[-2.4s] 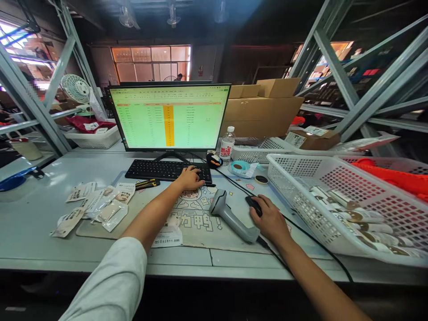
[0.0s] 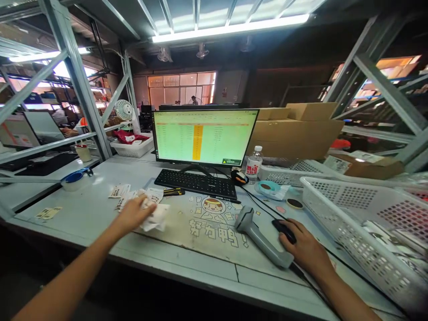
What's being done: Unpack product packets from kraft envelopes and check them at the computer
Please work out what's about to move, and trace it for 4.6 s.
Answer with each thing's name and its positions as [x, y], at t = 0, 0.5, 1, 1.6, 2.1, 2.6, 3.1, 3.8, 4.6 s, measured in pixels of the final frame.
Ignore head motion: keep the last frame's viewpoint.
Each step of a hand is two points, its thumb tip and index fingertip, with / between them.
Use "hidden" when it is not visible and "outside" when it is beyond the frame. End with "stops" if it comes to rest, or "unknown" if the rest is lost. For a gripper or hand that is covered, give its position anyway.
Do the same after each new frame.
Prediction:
white product packet: [155, 217] [196, 225] stops
left hand: [156, 205]/[150, 209] [201, 245]/[206, 237] [197, 247]/[202, 244] [200, 266]/[203, 244] [205, 267]/[206, 244] [204, 266]/[203, 242] [204, 265]/[203, 246] [204, 267]/[204, 247] [205, 267]/[206, 247]

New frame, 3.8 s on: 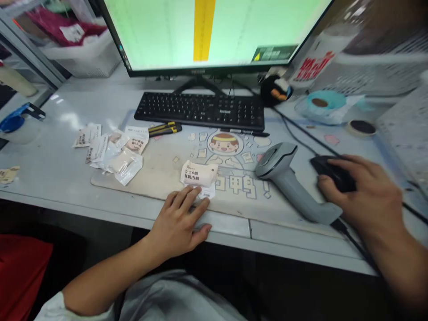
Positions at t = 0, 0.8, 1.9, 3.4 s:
left hand: [207, 229]/[208, 205] [209, 225]/[211, 204] [212, 227]/[210, 202] [239, 153]/[240, 138]
right hand: [315, 179]/[322, 165] [327, 176]/[324, 161] [321, 174]/[318, 160] [326, 173]/[327, 159]

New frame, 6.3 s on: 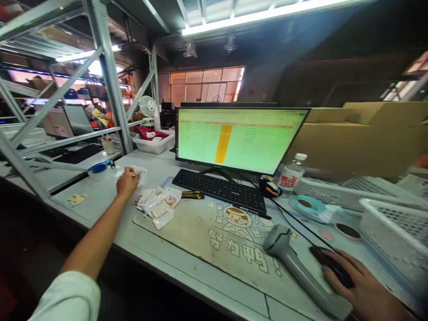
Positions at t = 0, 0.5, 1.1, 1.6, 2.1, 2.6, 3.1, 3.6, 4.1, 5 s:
white product packet: [137, 175] [214, 245] [214, 248] [214, 251] [217, 250] [216, 250] [216, 249] [214, 250] [213, 253] [214, 256]
left hand: [140, 177]/[133, 173] [216, 242]/[213, 230] [221, 241]/[217, 233] [222, 242]/[218, 234] [222, 244]/[220, 233] [222, 243]/[219, 234] [222, 243]/[219, 233] [221, 242]/[219, 235] [232, 239]/[227, 228] [263, 213]/[251, 198]

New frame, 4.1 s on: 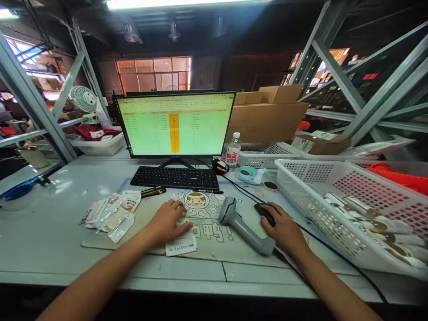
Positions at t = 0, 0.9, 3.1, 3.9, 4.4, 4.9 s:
white product packet: hidden [93, 214] [93, 214] [155, 221] [181, 222] [171, 231]
left hand: [191, 223]/[187, 213] [216, 189]/[207, 178] [64, 226]/[64, 216] [151, 225]/[162, 213] [182, 243]/[185, 233] [172, 261]/[177, 249]

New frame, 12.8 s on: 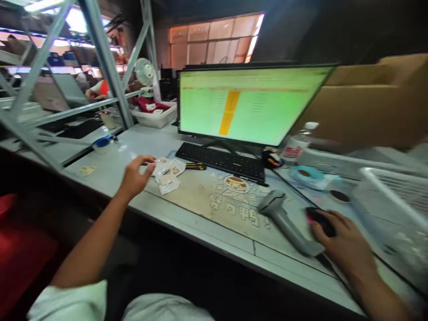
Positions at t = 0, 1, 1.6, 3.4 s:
white product packet: [160, 167] [200, 194] [209, 218] [207, 212]
left hand: [155, 166]/[155, 164] [191, 192]/[198, 190] [207, 221]/[210, 210] [216, 251]/[220, 229]
right hand: [310, 221]/[309, 209] [308, 219]/[310, 210] [308, 221]/[310, 211] [306, 225]/[316, 216]

